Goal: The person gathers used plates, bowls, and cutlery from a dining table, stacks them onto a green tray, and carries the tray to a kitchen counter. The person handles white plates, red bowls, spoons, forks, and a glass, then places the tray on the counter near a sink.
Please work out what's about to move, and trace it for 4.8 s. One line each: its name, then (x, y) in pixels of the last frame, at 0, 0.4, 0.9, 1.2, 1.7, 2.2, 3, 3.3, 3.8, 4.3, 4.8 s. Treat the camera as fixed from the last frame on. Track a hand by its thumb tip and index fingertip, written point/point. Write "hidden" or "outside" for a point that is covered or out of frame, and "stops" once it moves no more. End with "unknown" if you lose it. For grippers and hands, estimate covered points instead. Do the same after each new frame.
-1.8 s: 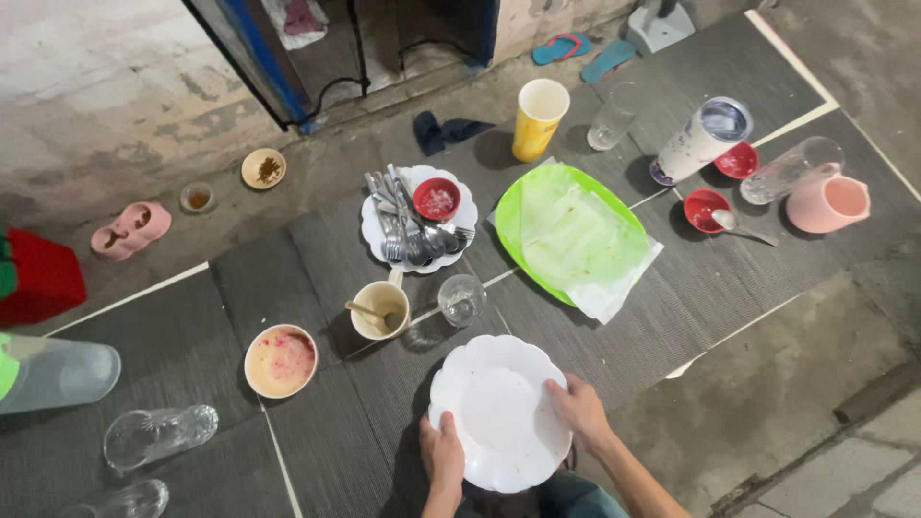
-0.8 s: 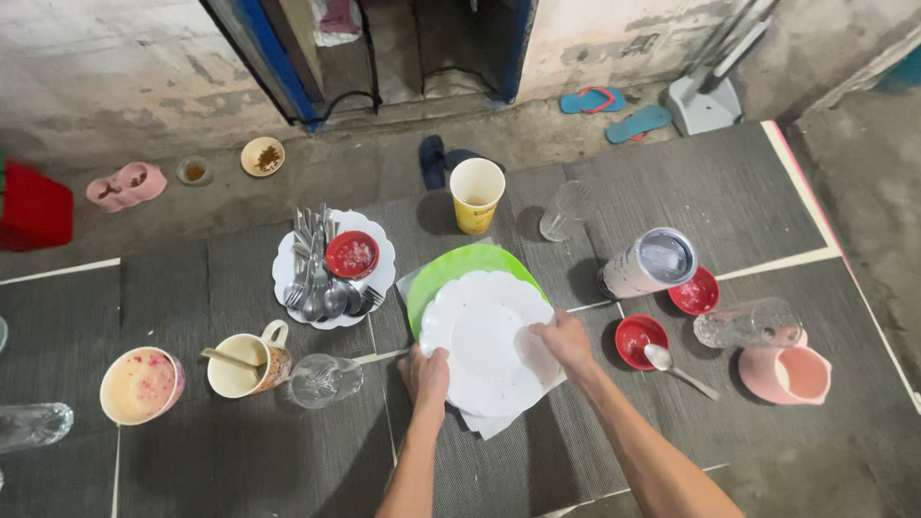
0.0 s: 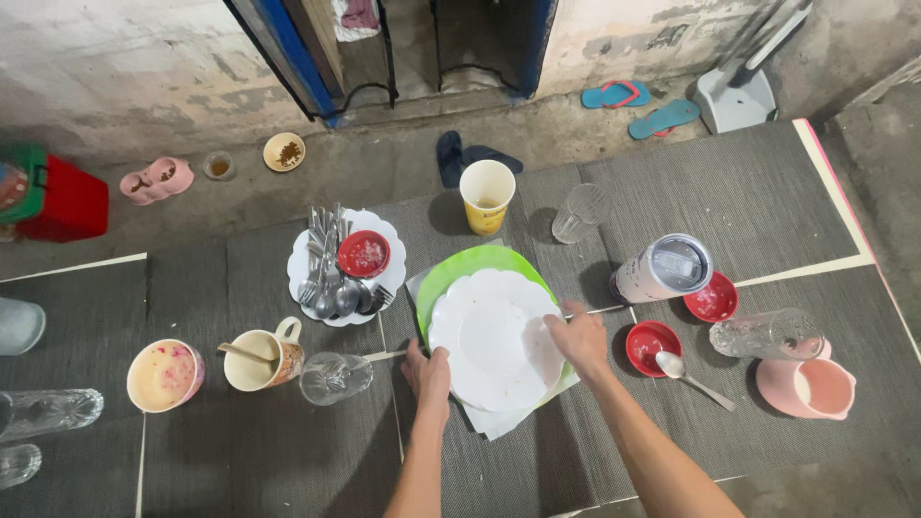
white scalloped plate: (497, 340) (491, 353) (467, 425) (467, 428) (456, 413) stops
green tray with paper liner: (482, 262) (481, 276) (465, 336) stops
white scalloped plate with cutlery: (345, 268) (345, 268) (345, 268) (345, 268) (345, 268) (345, 268) (345, 268) (345, 268) (348, 263) (359, 259) (391, 266)
small red bowl: (363, 255) (363, 255) (363, 255) (363, 255) (363, 255) (363, 255) (363, 255) (363, 255) (367, 251) (380, 246) (419, 249)
metal spoon: (691, 378) (691, 378) (691, 378) (691, 378) (679, 369) (634, 366) (311, 272) (327, 267) hidden hidden hidden
left hand: (443, 354)/(414, 342) (438, 358)/(424, 344) (411, 427)/(400, 405) (425, 427)/(394, 392) (580, 383)/(579, 378) (567, 361)/(565, 359) (295, 250)/(297, 255) (326, 233)/(320, 241) (306, 236)/(289, 232) (321, 239)/(306, 238) (339, 242)/(324, 234)
right hand: (548, 318)/(569, 305) (530, 346)/(556, 328) (512, 419)/(533, 405) (555, 421)/(571, 411) (681, 392)/(701, 374) (639, 385)/(643, 385) (353, 281)/(347, 295) (386, 295)/(385, 302) (390, 260)/(416, 258) (393, 246)/(420, 237) (442, 254)/(473, 241)

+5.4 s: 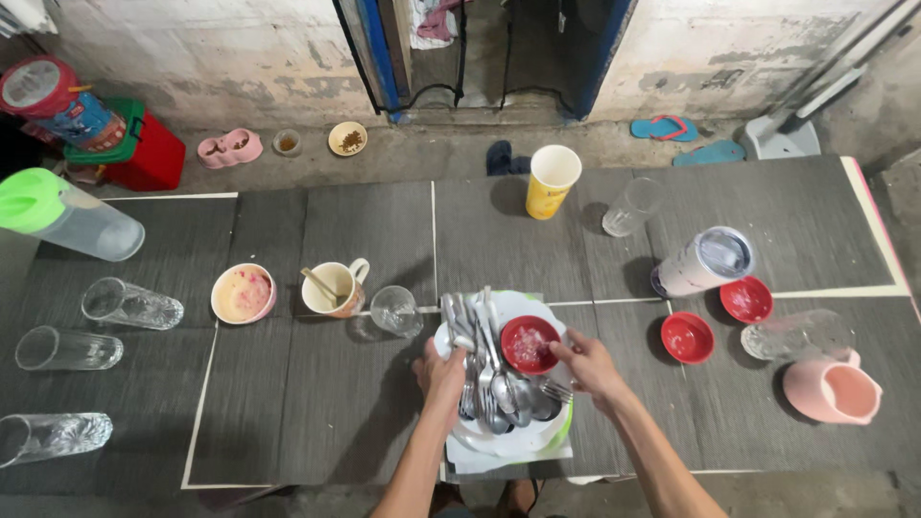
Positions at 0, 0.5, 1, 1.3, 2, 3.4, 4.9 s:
white scalloped plate with cutlery: (502, 361) (505, 384) (499, 385) stops
small red bowl: (531, 344) (535, 368) (533, 372) (533, 371) (533, 371) hidden hidden
small red bowl: (686, 337) (686, 337) (686, 337) (686, 337) (686, 336) (537, 367) (528, 374)
small red bowl: (745, 299) (745, 299) (745, 299) (745, 299) (745, 299) (658, 354) (568, 378)
left hand: (462, 348)/(432, 338) (469, 373)/(440, 352) (468, 375)/(440, 345) (523, 337)/(513, 311) (714, 372)/(684, 300) (570, 394)/(523, 338) (543, 413)/(517, 337)
right hand: (554, 346)/(562, 332) (553, 370)/(571, 351) (546, 375)/(576, 361) (612, 367)/(635, 365) (721, 326)/(749, 299) (649, 385)/(668, 320) (556, 413)/(589, 344)

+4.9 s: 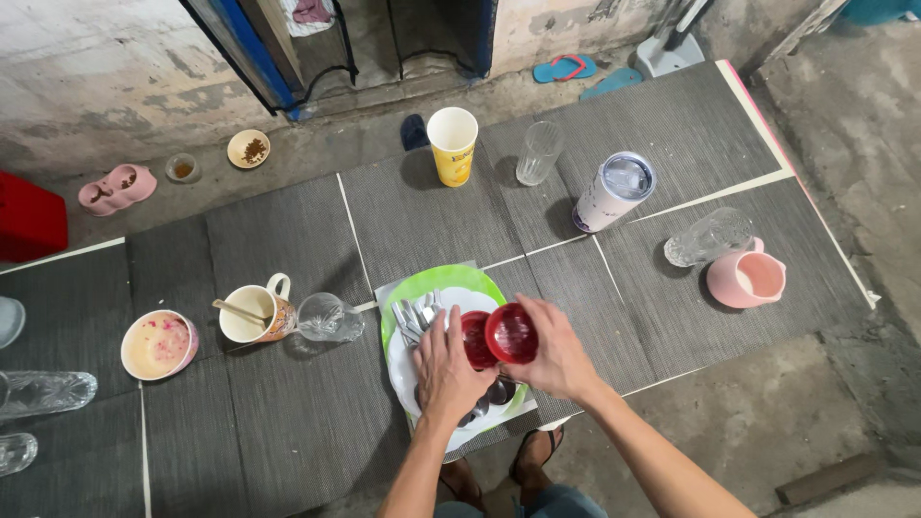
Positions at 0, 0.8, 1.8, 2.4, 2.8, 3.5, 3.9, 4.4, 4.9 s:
small red bowl: (512, 332) (482, 338) stops
clear textured drinking glass: (707, 237) (707, 237) (706, 242) (559, 247) (512, 223) stops
pink mug: (745, 278) (745, 278) (750, 279) (620, 279) (568, 266) stops
slim metal spoon: (240, 312) (240, 312) (240, 312) (240, 312) (240, 312) (240, 312) (244, 308) (321, 330) (413, 356)
left hand: (496, 373)/(453, 307) (495, 357)/(467, 300) (758, 253)/(711, 209) (596, 255)/(554, 217) (537, 228)/(497, 193) (318, 255)/(302, 248) (245, 312)/(225, 298) (215, 298)/(212, 299) (393, 332)/(388, 332)
right hand: (507, 370)/(521, 295) (506, 356)/(537, 296) (730, 286)/(789, 263) (609, 297)/(651, 254) (552, 283)/(593, 241) (423, 272)/(432, 243) (350, 309)/(358, 287) (391, 309)/(397, 292) (472, 305)/(476, 291)

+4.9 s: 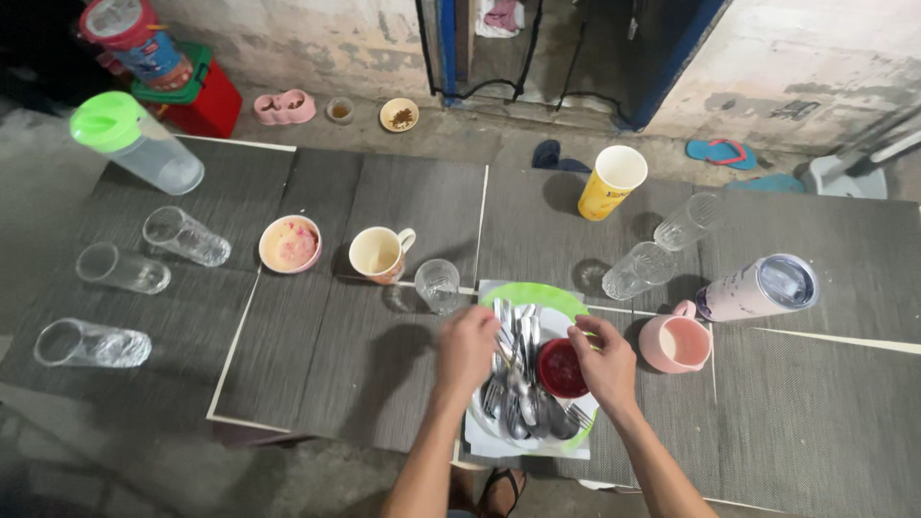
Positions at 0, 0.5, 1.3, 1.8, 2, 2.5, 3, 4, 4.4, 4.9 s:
green tray with paper liner: (532, 298) (532, 298) (538, 302) (535, 301) (536, 308) (480, 339) (295, 430) outside outside outside
white scalloped plate with cutlery: (530, 378) (530, 378) (529, 374) (529, 374) (532, 388) (507, 435) outside outside outside outside
small red bowl: (566, 367) (566, 367) (568, 371) (567, 372) (570, 383) (543, 411) (374, 481) outside outside outside
slim metal spoon: (504, 350) (525, 365) hidden hidden hidden hidden hidden hidden hidden hidden
left hand: (498, 320)/(492, 318) (516, 327)/(508, 319) (488, 336)/(462, 341) (485, 342)/(468, 344) (489, 359)/(466, 359) (449, 423)/(428, 423) outside outside outside outside
right hand: (574, 329)/(580, 319) (608, 362)/(617, 353) (599, 352)/(594, 353) (595, 354)/(590, 354) (597, 358)/(593, 356) (564, 382)/(564, 363) (386, 441)/(397, 401) outside outside outside

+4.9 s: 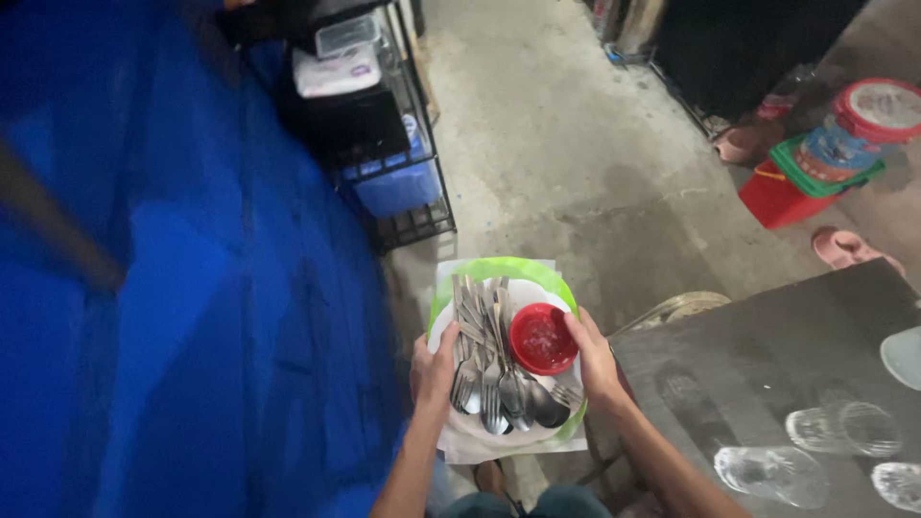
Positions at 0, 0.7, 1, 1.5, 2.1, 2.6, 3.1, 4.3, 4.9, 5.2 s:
green tray with paper liner: (504, 272) (563, 123) (587, 71) outside outside outside outside outside outside outside
white scalloped plate with cutlery: (505, 357) (544, 189) (569, 132) (579, 46) outside outside outside outside outside outside
small red bowl: (544, 338) (581, 183) (603, 126) (610, 38) outside outside outside outside outside outside
left hand: (452, 326)/(434, 332) (512, 153)/(496, 165) (536, 100)/(522, 117) (551, 15)/(538, 38) outside outside outside outside outside outside
right hand: (571, 316)/(564, 304) (611, 163)/(615, 170) (632, 103)/(634, 114) (635, 16)/(630, 30) outside outside outside outside outside outside

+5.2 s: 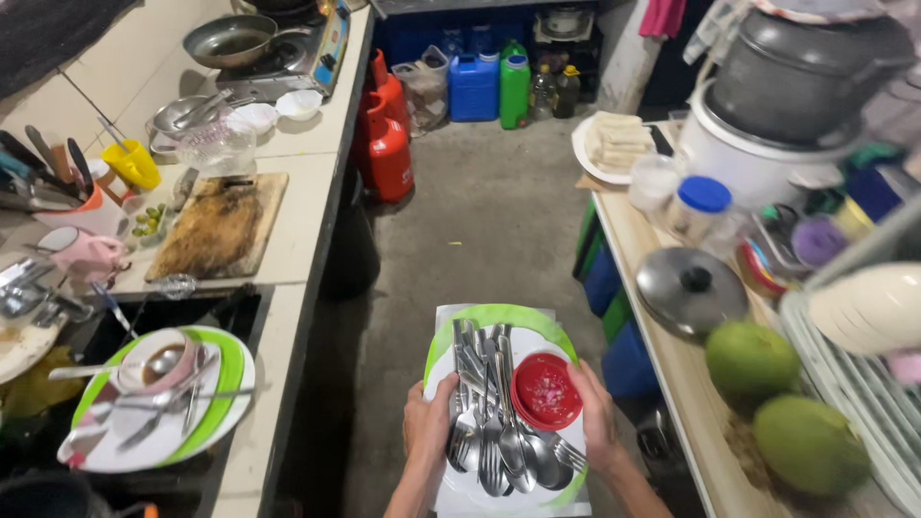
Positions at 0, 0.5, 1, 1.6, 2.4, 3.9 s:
green tray with paper liner: (501, 318) (448, 209) (374, 159) (252, 163) (182, 209) (150, 211)
white scalloped plate with cutlery: (504, 411) (463, 271) (398, 208) (295, 196) (244, 213) (206, 221)
small red bowl: (545, 391) (492, 249) (419, 186) (307, 172) (240, 194) (201, 206)
left hand: (453, 375)/(430, 380) (419, 253)/(405, 272) (355, 197)/(353, 218) (253, 200)/(253, 234) (210, 230)/(221, 260) (160, 239)/(146, 263)
right hand: (580, 369)/(565, 358) (509, 225)/(506, 230) (429, 163)/(434, 172) (304, 146)/(314, 158) (223, 172)/(231, 187) (231, 163)/(242, 183)

